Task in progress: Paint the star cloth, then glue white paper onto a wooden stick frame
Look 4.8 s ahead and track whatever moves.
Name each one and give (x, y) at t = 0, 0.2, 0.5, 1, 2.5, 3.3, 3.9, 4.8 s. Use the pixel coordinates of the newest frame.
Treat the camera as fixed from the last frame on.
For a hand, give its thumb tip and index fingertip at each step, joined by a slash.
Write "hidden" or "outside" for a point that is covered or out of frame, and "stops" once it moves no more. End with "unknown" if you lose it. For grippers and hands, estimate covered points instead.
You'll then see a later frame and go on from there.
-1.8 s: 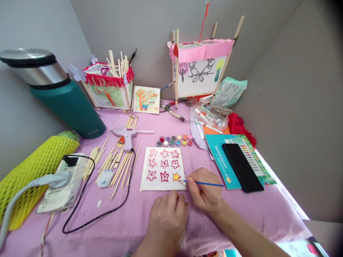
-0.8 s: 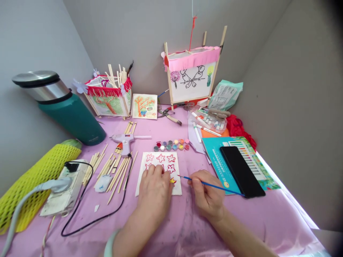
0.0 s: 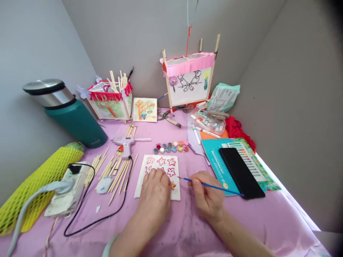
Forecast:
blue paintbrush: (209, 185) (208, 183) (203, 171) (194, 178) (194, 182) (197, 162) (198, 161) (173, 142)
small yellow star template: (173, 186) (173, 186) (173, 186) (173, 191) (113, 174) stops
left hand: (165, 184)/(169, 188) (164, 192)/(171, 192) (165, 190)/(171, 191) (164, 192)/(171, 195) (138, 198)/(137, 185) (166, 210)/(167, 196) (168, 209)/(171, 199) (165, 207)/(169, 198)
right hand: (195, 181)/(190, 185) (193, 180)/(189, 184) (196, 169)/(189, 165) (187, 171)/(182, 166) (187, 176)/(183, 172) (187, 157)/(179, 156) (189, 157)/(181, 157) (166, 142)/(163, 146)

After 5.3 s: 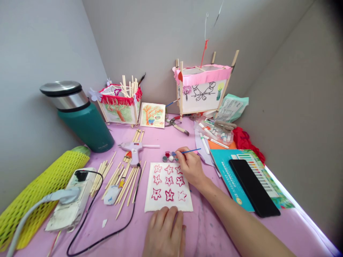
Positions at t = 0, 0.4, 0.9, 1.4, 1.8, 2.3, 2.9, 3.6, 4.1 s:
blue paintbrush: (186, 151) (202, 149) (205, 184) (202, 188) (201, 190) (200, 190) (199, 191) (199, 193) (199, 195)
right hand: (179, 152)/(175, 156) (191, 151)/(188, 153) (196, 186)/(192, 192) (192, 189)/(189, 192) (191, 191)/(188, 194) (189, 191)/(187, 195) (189, 193)/(188, 198) (190, 195)/(188, 199) (188, 196)/(187, 201)

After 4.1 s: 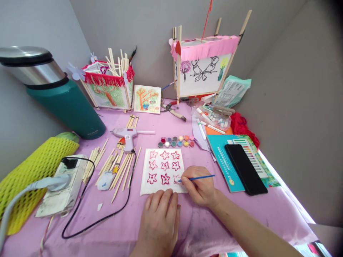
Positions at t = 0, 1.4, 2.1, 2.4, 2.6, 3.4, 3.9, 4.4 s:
blue paintbrush: (195, 178) (196, 175) (196, 175) (195, 176) (195, 175) (195, 174) (203, 167) (189, 140)
right hand: (184, 180)/(182, 184) (186, 178)/(184, 182) (188, 177)/(186, 184) (187, 178)/(186, 183) (187, 178)/(186, 183) (188, 176)/(186, 181) (197, 167)/(193, 174) (179, 141)/(175, 142)

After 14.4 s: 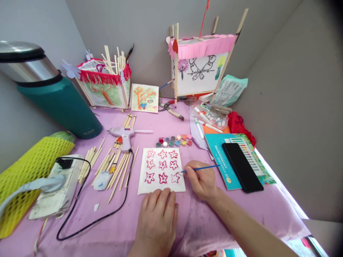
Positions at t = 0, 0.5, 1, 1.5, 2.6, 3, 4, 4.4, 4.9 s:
blue paintbrush: (197, 168) (200, 169) (188, 138) (176, 133) (197, 167) (195, 167) (192, 168) stops
right hand: (187, 169)/(185, 174) (191, 168)/(187, 174) (177, 141)/(175, 144) (168, 136)/(167, 140) (187, 168)/(184, 174) (186, 168)/(184, 173) (183, 169)/(180, 175) stops

